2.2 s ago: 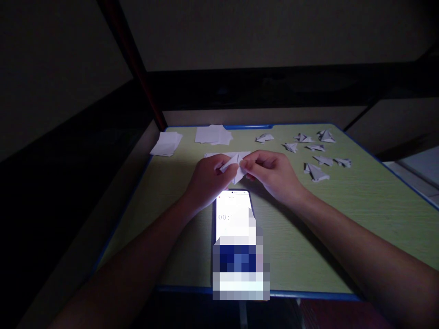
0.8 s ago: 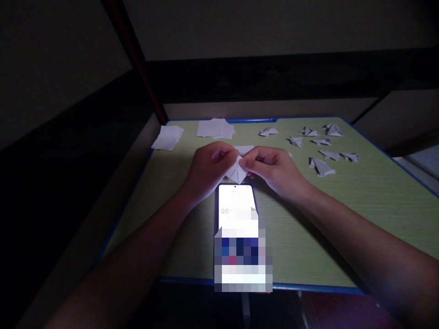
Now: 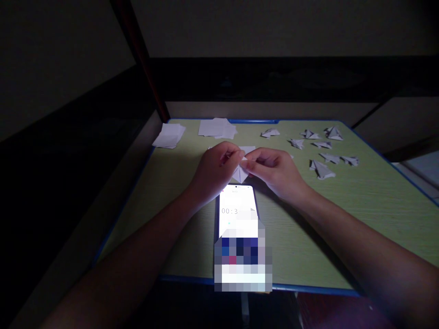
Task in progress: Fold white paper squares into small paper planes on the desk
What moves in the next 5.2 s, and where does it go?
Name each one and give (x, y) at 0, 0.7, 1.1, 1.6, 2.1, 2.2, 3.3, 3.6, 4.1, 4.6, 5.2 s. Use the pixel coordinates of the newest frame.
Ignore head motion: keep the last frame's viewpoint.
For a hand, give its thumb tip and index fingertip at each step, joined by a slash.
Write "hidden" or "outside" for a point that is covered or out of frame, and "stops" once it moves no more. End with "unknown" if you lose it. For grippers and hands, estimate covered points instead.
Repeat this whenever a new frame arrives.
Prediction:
left hand: (240, 154)/(241, 163) (240, 154)/(241, 161) (244, 153)/(240, 162) (245, 153)/(240, 160) (242, 154)/(239, 160) (241, 155)/(239, 161) (239, 159)/(238, 164) (240, 161)/(239, 167) (240, 162)/(240, 167) (241, 161)/(241, 169) (243, 161)/(243, 172)
right hand: (236, 164)/(244, 168) (238, 163)/(246, 168) (240, 160)/(246, 168) (243, 159)/(248, 166) (241, 162)/(247, 169) (239, 163)/(247, 170) (245, 157)/(249, 164) (247, 154)/(249, 160) (247, 155)/(250, 160) (251, 155)/(254, 159) (251, 156)/(253, 161)

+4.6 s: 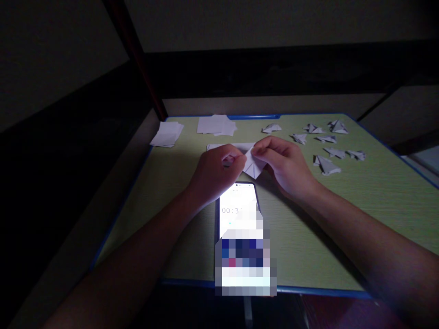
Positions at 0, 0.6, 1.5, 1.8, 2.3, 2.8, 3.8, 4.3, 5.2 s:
left hand: (241, 159)/(241, 167) (243, 159)/(243, 170) (239, 160)/(237, 167) (238, 158)/(236, 164) (239, 159)/(236, 164) (239, 158)/(237, 166) (240, 166)/(236, 168) (241, 164)/(236, 171) (243, 161)/(239, 157)

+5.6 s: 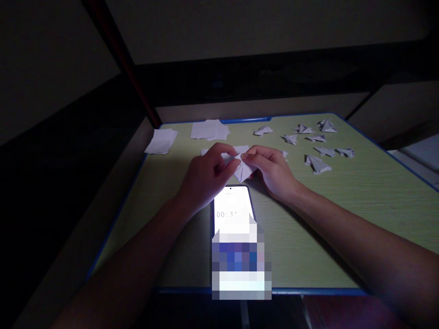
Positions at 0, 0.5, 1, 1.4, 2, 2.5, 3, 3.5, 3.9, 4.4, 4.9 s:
left hand: (236, 164)/(235, 159) (237, 164)/(236, 165) stops

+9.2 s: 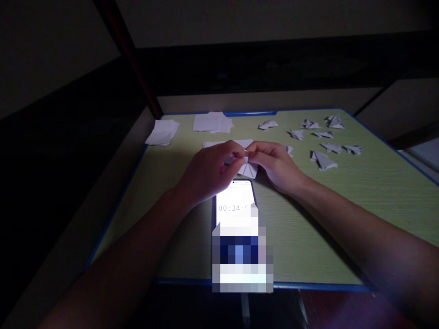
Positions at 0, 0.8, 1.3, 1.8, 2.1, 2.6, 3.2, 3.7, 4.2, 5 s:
left hand: (242, 162)/(241, 160) (239, 160)/(237, 160) (239, 160)/(239, 158) (239, 159)/(239, 154) (239, 159)/(240, 154) (236, 159)/(239, 154) (235, 158)/(237, 154) stops
right hand: (244, 158)/(248, 164) (242, 156)/(247, 164) (241, 157)/(246, 164) (241, 159)/(246, 165) (242, 158)/(247, 165) (240, 157)/(246, 165) (239, 155)/(245, 166) stops

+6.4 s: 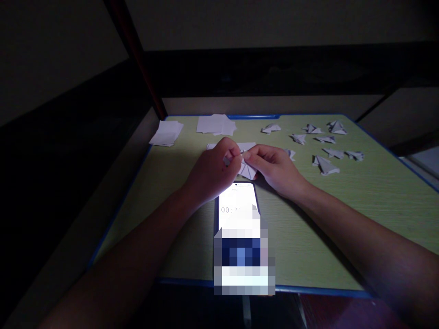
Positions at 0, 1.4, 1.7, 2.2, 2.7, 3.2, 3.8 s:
right hand: (240, 155)/(247, 166) (240, 152)/(246, 166) (241, 151)/(248, 166) (245, 146)/(249, 169) (242, 154)/(245, 166) stops

